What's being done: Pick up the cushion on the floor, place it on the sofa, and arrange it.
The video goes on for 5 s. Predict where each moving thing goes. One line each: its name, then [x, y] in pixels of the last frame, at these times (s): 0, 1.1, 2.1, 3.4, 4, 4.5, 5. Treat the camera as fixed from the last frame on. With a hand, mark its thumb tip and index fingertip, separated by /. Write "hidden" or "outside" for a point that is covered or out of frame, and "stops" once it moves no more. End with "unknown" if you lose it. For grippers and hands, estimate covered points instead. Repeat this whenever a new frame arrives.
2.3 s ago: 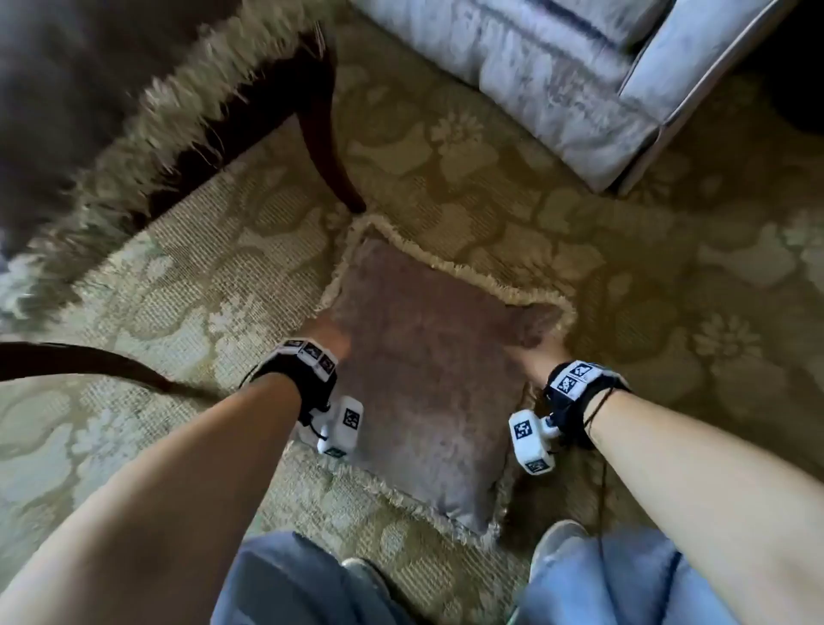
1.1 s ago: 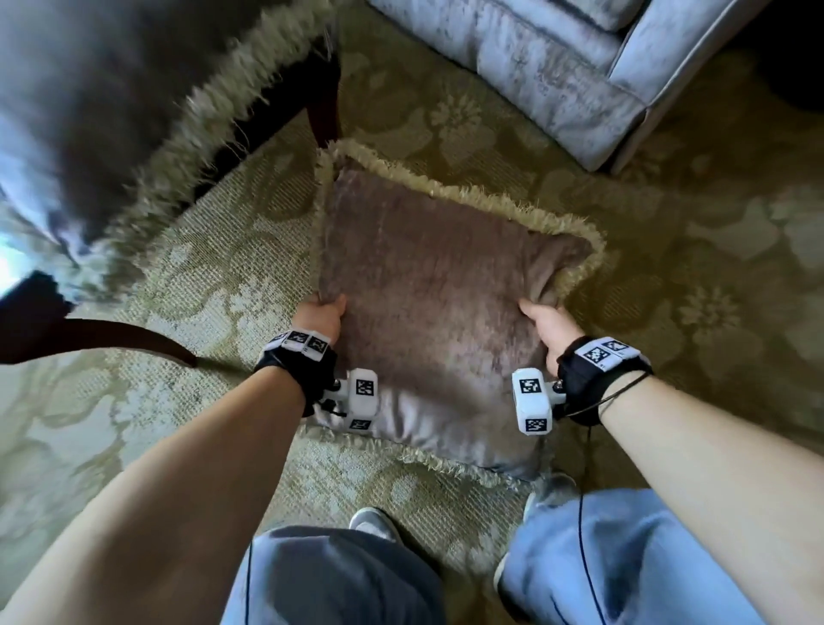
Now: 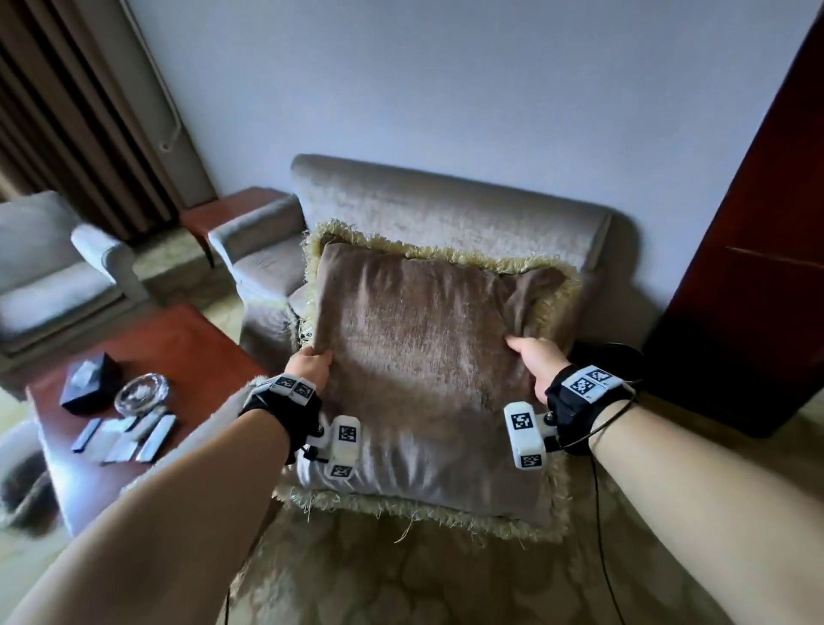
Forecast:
brown fringed cushion: [431, 380] [440, 250] [469, 230] [478, 246] [480, 245] [480, 246] [485, 262]
left hand: [327, 356]/[329, 360] [389, 239]/[388, 243] [436, 231]/[436, 229] [446, 250]/[445, 251] [474, 247]/[475, 232] [442, 254]/[433, 252] [441, 276]/[437, 287]
right hand: [498, 337]/[508, 344] [487, 237]/[508, 243] [504, 239]/[514, 241] [508, 258]/[521, 253] [483, 256]/[494, 244] [497, 270]/[517, 270] [497, 298]/[518, 304]

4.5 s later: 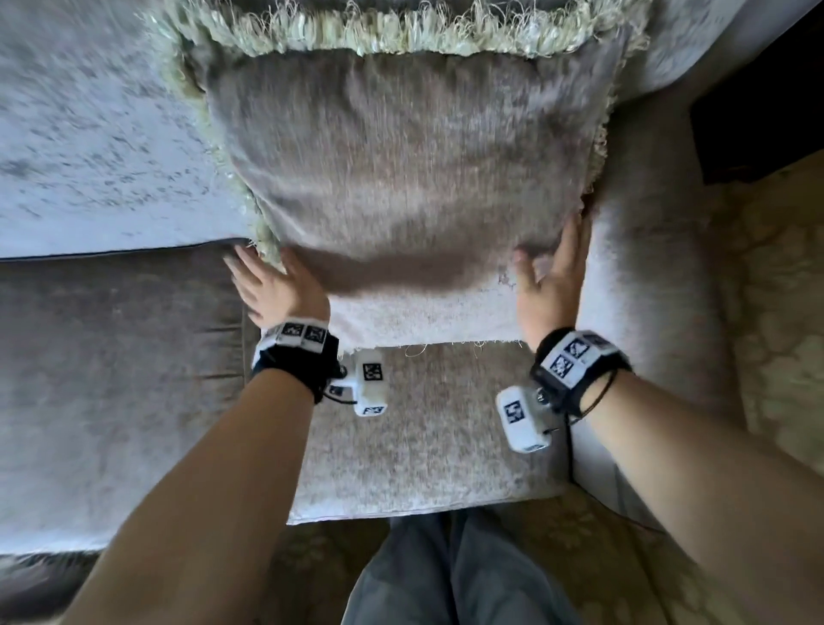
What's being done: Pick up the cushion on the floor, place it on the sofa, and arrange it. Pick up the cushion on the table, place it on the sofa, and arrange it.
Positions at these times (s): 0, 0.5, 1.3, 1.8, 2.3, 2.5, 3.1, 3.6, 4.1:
brown fringed cushion: [415, 180] [412, 185] [411, 194] [407, 183] [435, 200] stops
left hand: [283, 249]/[237, 246] [312, 284]/[312, 298] [340, 339]/[349, 330] [315, 340]/[311, 316] [295, 332]/[290, 328] [255, 341]/[263, 337] outside outside outside
right hand: [519, 248]/[575, 213] [498, 272]/[544, 255] [495, 358]/[485, 354] [482, 356]/[497, 351] [436, 311]/[451, 283] [402, 292]/[418, 257] outside outside outside

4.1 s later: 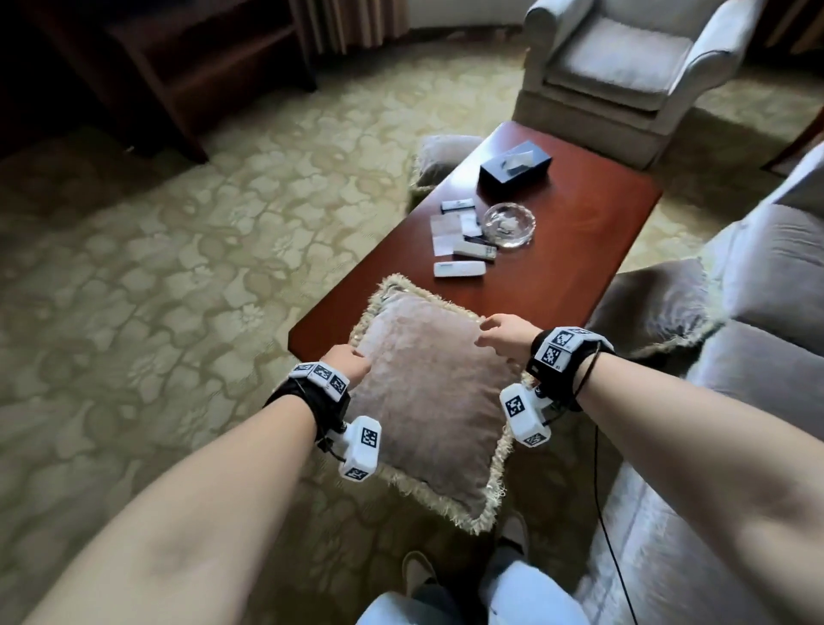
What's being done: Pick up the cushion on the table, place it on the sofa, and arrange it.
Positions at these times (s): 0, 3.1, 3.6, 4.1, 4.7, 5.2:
brown fringed cushion: [431, 399] [803, 289] outside outside outside outside
right hand: [475, 341]/[483, 337] outside outside outside outside outside

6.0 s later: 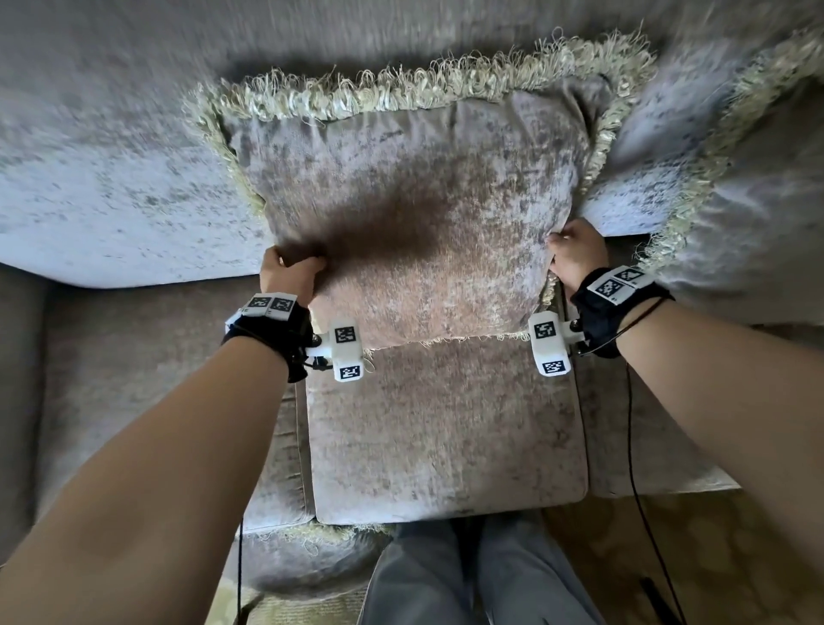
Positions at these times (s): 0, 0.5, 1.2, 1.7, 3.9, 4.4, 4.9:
left hand: [328, 260]/[306, 254] [330, 233]/[288, 168] [346, 176]/[297, 147] [347, 287]/[349, 276] [335, 331]/[339, 326] [326, 330]/[329, 333] [340, 339]/[335, 340]
right hand: [551, 233]/[553, 240] [487, 201]/[497, 125] [490, 170]/[500, 113] [470, 262]/[452, 237] [515, 310]/[520, 302] [516, 307]/[519, 311] [498, 328]/[494, 328]

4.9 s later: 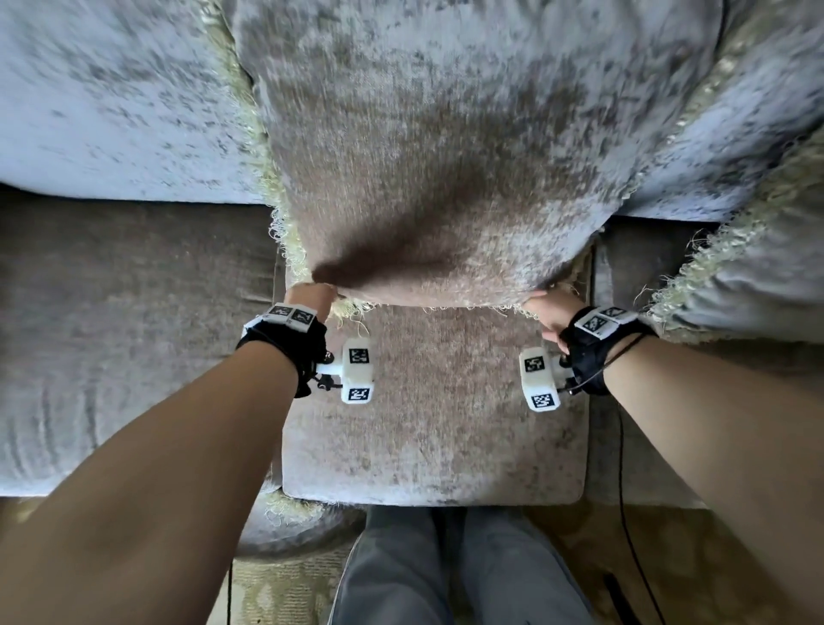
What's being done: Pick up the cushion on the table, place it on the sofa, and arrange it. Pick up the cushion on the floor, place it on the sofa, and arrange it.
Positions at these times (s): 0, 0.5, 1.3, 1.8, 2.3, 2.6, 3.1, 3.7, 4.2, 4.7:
brown fringed cushion: [457, 135] [466, 153] stops
brown fringed cushion: [294, 528] [294, 528] [294, 528] [294, 528] [245, 533] [245, 543] [224, 583] outside hidden hidden
left hand: [332, 294]/[325, 295] [228, 377]/[237, 360] outside outside/[222, 613] [259, 602]/[264, 591] [263, 597]/[268, 588] outside outside unknown
right hand: [522, 305]/[519, 306] [395, 320]/[393, 320] [172, 589]/[166, 600] [244, 554]/[241, 523] [248, 533]/[245, 481] [237, 557]/[253, 491] [223, 591]/[233, 558] outside unknown

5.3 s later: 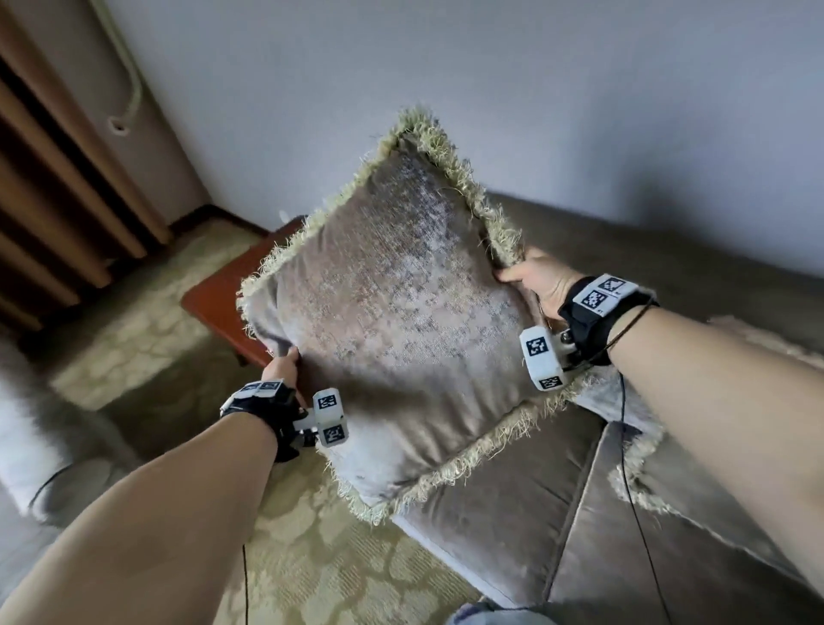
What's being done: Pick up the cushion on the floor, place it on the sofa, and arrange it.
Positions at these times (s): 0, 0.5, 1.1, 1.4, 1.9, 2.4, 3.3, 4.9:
brown fringed cushion: [399, 322] [492, 286] [525, 285] [519, 302] [525, 318] [522, 327] [525, 313] [526, 334]
left hand: [290, 346]/[296, 363] [402, 271]/[393, 279] [460, 264]/[455, 272] [463, 282]/[459, 288] [466, 303]/[470, 304] [469, 308]/[468, 315] [518, 308]/[524, 290] [457, 387]/[459, 393]
right hand: [491, 281]/[498, 269] [585, 296]/[592, 284] [573, 332]/[591, 337] [553, 350]/[583, 359] [555, 362]/[587, 370] [554, 369]/[566, 378] [527, 326]/[537, 302] [501, 407]/[499, 414]

